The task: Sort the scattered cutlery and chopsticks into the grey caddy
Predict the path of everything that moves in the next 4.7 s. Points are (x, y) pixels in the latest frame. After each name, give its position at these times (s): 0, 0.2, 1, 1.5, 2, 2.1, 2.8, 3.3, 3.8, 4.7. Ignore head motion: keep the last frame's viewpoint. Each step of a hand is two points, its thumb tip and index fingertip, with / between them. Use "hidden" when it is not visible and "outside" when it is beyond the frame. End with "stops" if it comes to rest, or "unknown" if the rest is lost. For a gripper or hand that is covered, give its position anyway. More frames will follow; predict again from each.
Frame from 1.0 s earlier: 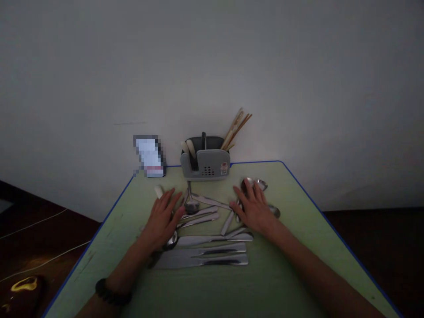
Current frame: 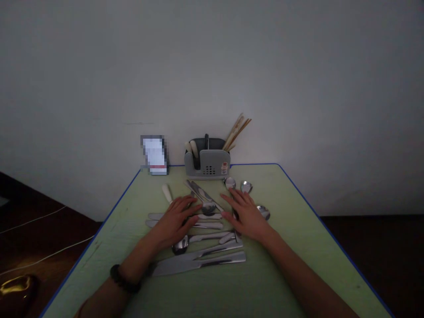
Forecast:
large oval steel spoon: (258, 215) (251, 219) (256, 223) (252, 231) (248, 239) (245, 239) (240, 238) (231, 242) (230, 242) (250, 224)
round steel soup spoon: (184, 237) (185, 235) (185, 234) hidden hidden hidden (201, 230) (204, 227) (207, 229) (201, 230)
steel table knife: (201, 254) (201, 253) (197, 255) (211, 238) hidden hidden hidden hidden hidden (207, 244)
small steel spoon: (231, 190) (218, 194) (217, 196) (223, 195) (221, 193) (221, 192) (224, 196) stops
steel spoon: (246, 190) (236, 192) (234, 193) (237, 190) (237, 190) (237, 190) (239, 197) (237, 195) (245, 191) (232, 194)
left hand: (195, 217)/(202, 204) (197, 215)/(201, 198) (195, 213)/(195, 212) (208, 249)/(210, 213) (208, 228)/(212, 221) (208, 226)/(211, 223) (209, 225)/(212, 211) (212, 202)/(212, 191) (211, 204)/(212, 194) (185, 205)/(192, 195)
right hand: (224, 212)/(221, 195) (218, 220)/(211, 203) (217, 256)/(215, 208) (235, 242)/(227, 204) (226, 232)/(221, 207) (225, 227)/(220, 205) (234, 210)/(227, 201) (228, 212)/(224, 198) (239, 208)/(231, 200) (238, 207)/(228, 199)

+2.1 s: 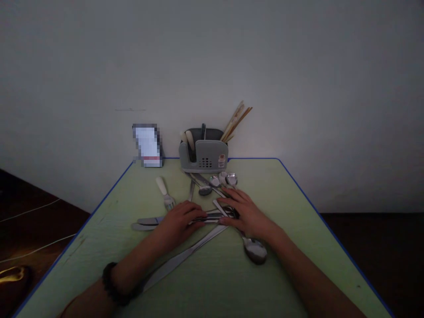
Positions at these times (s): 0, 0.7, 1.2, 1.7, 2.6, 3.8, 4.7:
white-handled fork: (165, 193) (165, 193) (165, 193) (165, 193) hidden (191, 201) (193, 209)
large oval steel spoon: (241, 235) (235, 234) (226, 238) (225, 239) (246, 220) hidden hidden
large steel table knife: (187, 254) (189, 266) (189, 266) (188, 255) stops
small steel spoon: (217, 185) (219, 188) (219, 189) (220, 189) (220, 189) (227, 191) (218, 191)
steel spoon: (232, 183) (236, 191) (234, 189) (242, 185) (229, 187) (230, 195) (224, 197)
left hand: (203, 222)/(205, 218) (203, 220)/(208, 205) (207, 197)/(208, 185) (206, 199)/(208, 188) (179, 199)/(186, 189) (186, 204)/(189, 199) (184, 207)/(191, 205)
right hand: (220, 222)/(216, 200) (230, 206)/(223, 195) (224, 207)/(220, 193) (236, 203)/(228, 195) (235, 202)/(224, 194) (233, 199)/(236, 201) (225, 209)/(223, 189)

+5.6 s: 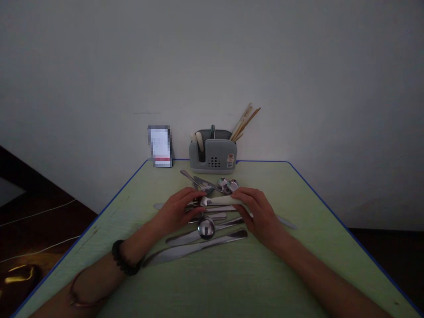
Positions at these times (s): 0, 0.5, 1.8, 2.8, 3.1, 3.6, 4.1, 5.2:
white-handled fork: (211, 201) (214, 208) (224, 127) (196, 140) stops
left hand: (203, 207)/(207, 195) (199, 202)/(201, 205) (190, 152)/(182, 138) (195, 149)/(193, 146) (195, 149)/(193, 146) (195, 152)/(193, 147) (202, 181)/(198, 161) (209, 203)/(212, 197)
right hand: (237, 204)/(231, 195) (232, 212)/(230, 206) (235, 123)/(234, 115) (199, 138)/(196, 133) (199, 135)/(194, 132) (219, 154)/(210, 146) (225, 202)/(223, 185) (223, 204)/(216, 201)

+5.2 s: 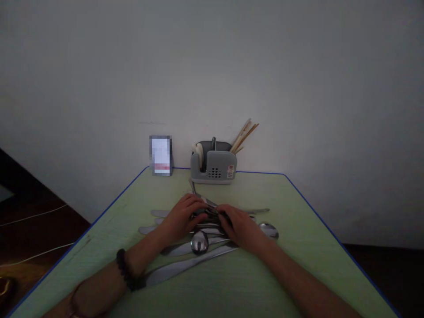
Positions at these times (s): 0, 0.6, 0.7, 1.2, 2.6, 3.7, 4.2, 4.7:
small steel spoon: hidden hidden hidden (208, 198) (218, 197) (216, 202) (213, 203) (224, 196)
left hand: (206, 214)/(209, 208) (201, 207)/(202, 202) (201, 206)/(202, 202) (194, 196)/(192, 191) (201, 215)/(200, 203) (199, 211)/(200, 189) (194, 208)/(196, 195) (202, 217)/(203, 206)
right hand: (220, 216)/(213, 212) (221, 210)/(215, 206) (221, 211)/(214, 206) (222, 207)/(218, 202) (233, 204)/(228, 200) (225, 210)/(220, 203) (226, 212)/(219, 205) (227, 216)/(217, 210)

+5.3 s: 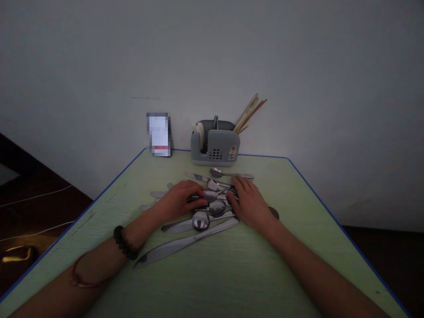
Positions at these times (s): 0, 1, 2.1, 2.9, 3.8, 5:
large steel table knife: (189, 240) (189, 240) (189, 240) (189, 240) (189, 240) (206, 225)
steel table knife: (197, 223) (197, 223) (197, 223) (197, 223) (197, 223) (225, 212)
small steel spoon: (230, 175) (222, 187) (219, 180) (212, 110) (221, 138) (244, 140)
left hand: (206, 202)/(205, 197) (199, 193)/(202, 179) (200, 189)/(202, 170) (206, 115)/(201, 139) (222, 148)/(220, 162) (195, 233)/(217, 189)
right hand: (229, 192)/(231, 179) (229, 188)/(233, 187) (235, 181)/(235, 182) (231, 82)/(227, 102) (230, 108)/(229, 119) (255, 104)/(253, 117)

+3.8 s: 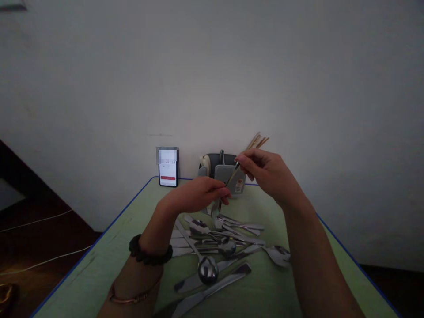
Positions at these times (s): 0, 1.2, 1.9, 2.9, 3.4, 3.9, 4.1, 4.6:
round steel soup spoon: (199, 255) (208, 254) stops
large steel table knife: (209, 292) (216, 279) (215, 282) stops
steel table knife: (210, 271) (237, 260) (226, 261) stops
small steel spoon: (229, 181) (251, 185) (234, 147) (215, 159) hidden hidden hidden hidden
left hand: (229, 191)/(228, 203) (201, 287)/(224, 228) (216, 185)/(210, 167) (215, 185)/(209, 168) (214, 189)/(210, 170) (213, 216)/(213, 197) (214, 233)/(216, 214) (210, 229)/(214, 216)
right hand: (237, 156)/(235, 164) (260, 155)/(259, 163) (257, 140)/(252, 141) (214, 153)/(215, 152) (224, 188)/(223, 192) (219, 225)/(217, 224) (222, 218)/(220, 213) (226, 216)/(226, 220)

